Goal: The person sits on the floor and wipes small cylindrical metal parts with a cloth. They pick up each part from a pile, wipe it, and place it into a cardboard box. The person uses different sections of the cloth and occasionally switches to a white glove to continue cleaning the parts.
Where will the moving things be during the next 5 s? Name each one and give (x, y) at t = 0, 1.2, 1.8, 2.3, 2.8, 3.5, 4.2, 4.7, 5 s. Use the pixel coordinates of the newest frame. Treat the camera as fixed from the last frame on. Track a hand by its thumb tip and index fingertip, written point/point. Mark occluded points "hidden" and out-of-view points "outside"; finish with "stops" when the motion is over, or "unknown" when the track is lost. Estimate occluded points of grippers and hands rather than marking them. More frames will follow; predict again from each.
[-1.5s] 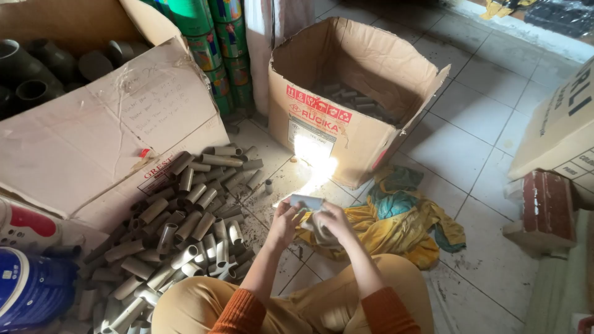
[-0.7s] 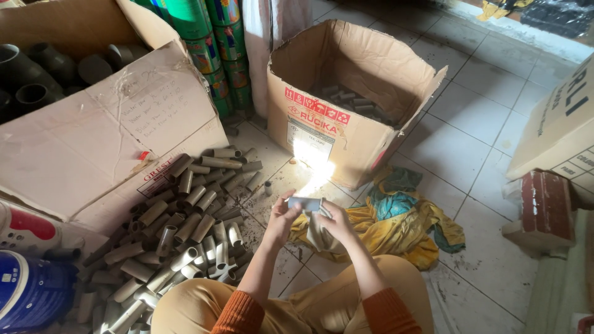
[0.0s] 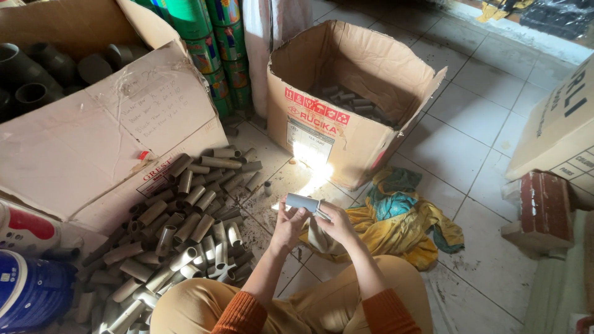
short grey pipe piece: (303, 202) (298, 202) (300, 200) (296, 206) (303, 206) (302, 209) (315, 217) (298, 209) (303, 210)
white work glove: (321, 234) (326, 228) (323, 236) (323, 240) (328, 233) (318, 223) (333, 238) (315, 219) (319, 237)
left hand: (306, 208)/(293, 196) (297, 201)/(293, 193) (298, 203)/(287, 180) (296, 200)/(287, 195) (297, 202)/(291, 200) (305, 206)/(303, 210) (325, 230)/(314, 213) (309, 208)/(295, 202) (318, 212)/(302, 204)
right hand: (315, 218)/(309, 207) (321, 222)/(315, 211) (310, 225)/(305, 219) (311, 224)/(304, 219) (324, 217)/(320, 215) (304, 212)/(301, 208) (318, 206)/(322, 211) (306, 216)/(307, 212) (320, 207)/(320, 210)

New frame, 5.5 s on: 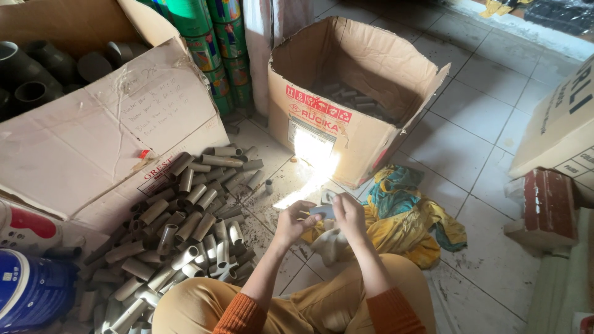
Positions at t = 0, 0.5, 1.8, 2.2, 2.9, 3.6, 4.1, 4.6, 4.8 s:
short grey pipe piece: (323, 212) (330, 196) hidden hidden hidden hidden hidden hidden hidden
white work glove: (330, 234) (343, 220) (386, 119) (385, 146) stops
yellow and teal cloth: (397, 223) (397, 223) (397, 223) (397, 223) (394, 223) (382, 219) (369, 224) (394, 227) (401, 226)
left hand: (324, 218)/(315, 206) (320, 215)/(307, 192) (300, 205)/(298, 196) (291, 208)/(291, 198) (300, 215)/(299, 216) (288, 205)/(288, 205) (266, 210)/(266, 208) (261, 219)/(260, 216) (265, 220)/(266, 220)
right hand: (334, 194)/(333, 204) (335, 193)/(352, 181) (390, 113)/(404, 95) (314, 211)/(309, 207) (352, 217)/(346, 211) (358, 202)/(356, 194) (403, 201)/(403, 200) (498, 229)/(505, 226) (373, 192)/(373, 183)

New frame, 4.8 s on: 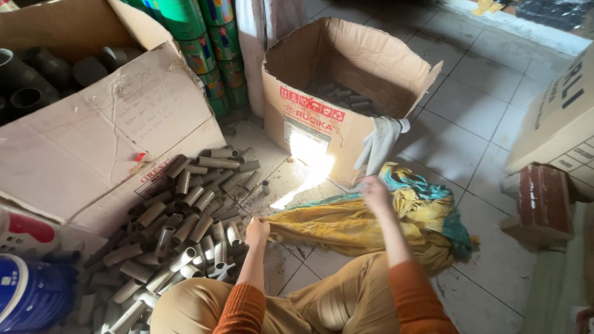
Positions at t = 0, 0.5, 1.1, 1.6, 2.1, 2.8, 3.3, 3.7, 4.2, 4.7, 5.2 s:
short grey pipe piece: hidden hidden hidden hidden hidden (255, 212) (293, 211) (309, 211) (296, 208) (310, 220) (303, 212)
left hand: (262, 221)/(262, 221) (293, 223)/(292, 209) (294, 220)/(295, 219) (287, 216)/(285, 209) (236, 244)/(236, 213) (261, 235)/(256, 197) (308, 230)/(291, 194) (313, 232)/(302, 195) (308, 226)/(292, 198) (317, 237)/(309, 205) (314, 230)/(301, 202)
right hand: (368, 190)/(368, 182) (313, 208)/(314, 204) (329, 227)/(312, 218) (330, 226)/(313, 203) (326, 221)/(320, 204) (316, 212)/(322, 201) (303, 204)/(304, 201) (312, 201)/(316, 191) (312, 202)/(308, 197) (312, 203)/(308, 213) (305, 205)/(305, 209)

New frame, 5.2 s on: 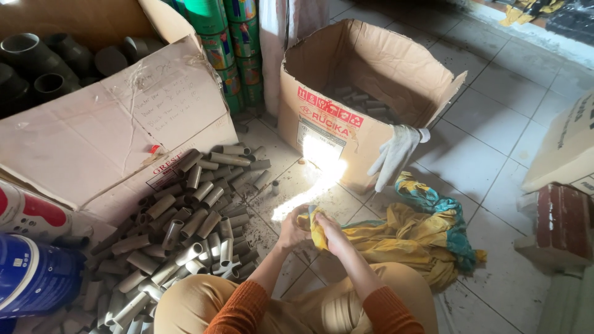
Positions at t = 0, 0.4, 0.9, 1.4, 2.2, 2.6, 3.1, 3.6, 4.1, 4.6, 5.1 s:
short grey pipe piece: (314, 217) (314, 221) (318, 224) (312, 216) (313, 217) (309, 219) (314, 218) (317, 221) (325, 214) (310, 221) (300, 218)
left hand: (324, 237)/(312, 207) (324, 241)/(314, 212) (325, 243)/(318, 212) (323, 238)/(312, 209) (314, 235)/(314, 205) (315, 239)/(305, 201) (317, 216)/(311, 206) (325, 233)/(317, 219) (316, 226)/(317, 216) (312, 229)/(308, 209) (312, 213)/(300, 214)
right hand: (316, 211)/(315, 214) (318, 209)/(315, 215) (326, 209)/(323, 215) (320, 213)/(314, 219) (308, 224)/(314, 201) (307, 227)/(312, 218) (319, 206)/(319, 217) (331, 207)/(327, 214) (341, 201)/(335, 209) (332, 203)/(331, 202) (309, 214)/(307, 210)

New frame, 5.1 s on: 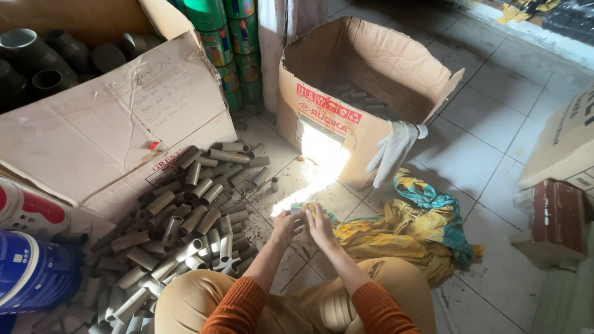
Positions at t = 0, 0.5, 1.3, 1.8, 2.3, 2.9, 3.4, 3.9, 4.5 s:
short grey pipe piece: (299, 213) (297, 205) (292, 205) (293, 213) (295, 210) (297, 212) (288, 208) (297, 205) (292, 208)
left hand: (310, 208)/(299, 210) (297, 202)/(295, 201) (297, 203)/(294, 198) (291, 201)/(291, 212) (292, 201)/(288, 207) (306, 212)/(294, 206) (298, 203)/(291, 202) (301, 205)/(296, 189) (296, 201)/(290, 196)
right hand: (308, 210)/(306, 206) (324, 199)/(325, 193) (303, 223)/(303, 217) (304, 223)/(303, 220) (301, 219)/(308, 213) (315, 207)/(320, 199) (304, 230)/(301, 225) (306, 227)/(300, 216) (307, 231)/(296, 227)

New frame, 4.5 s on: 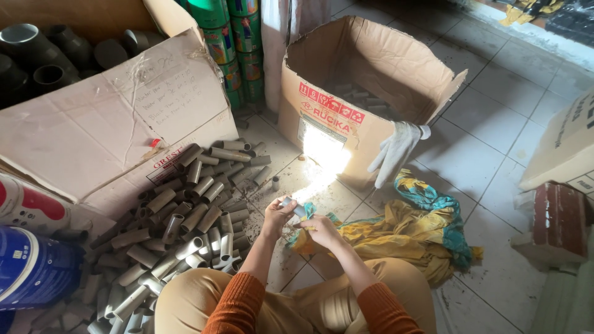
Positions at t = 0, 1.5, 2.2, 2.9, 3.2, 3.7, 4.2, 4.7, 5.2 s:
yellow and teal cloth: (406, 232) (387, 216) (400, 226) (402, 217) (405, 220) (406, 228) stops
short grey pipe piece: (293, 207) (395, 125) hidden hidden hidden hidden hidden hidden hidden
short grey pipe piece: (263, 175) (263, 175) (263, 175) (270, 191) (301, 214) (298, 222) (300, 218) (300, 220) (294, 209)
left hand: (297, 200)/(292, 194) (299, 228)/(294, 219) (257, 191)/(252, 184) (281, 183)/(276, 186) (310, 205)/(310, 208) (304, 211)/(300, 213) (309, 210)/(306, 212) (315, 215)/(308, 216) (308, 212)/(297, 206)
right hand: (309, 230)/(298, 226) (396, 138)/(401, 137) (333, 203)/(332, 190) (334, 195)/(329, 175) (311, 199)/(303, 198) (319, 208)/(311, 194) (313, 211)/(311, 212) (319, 204)/(317, 209) (342, 196)/(336, 197)

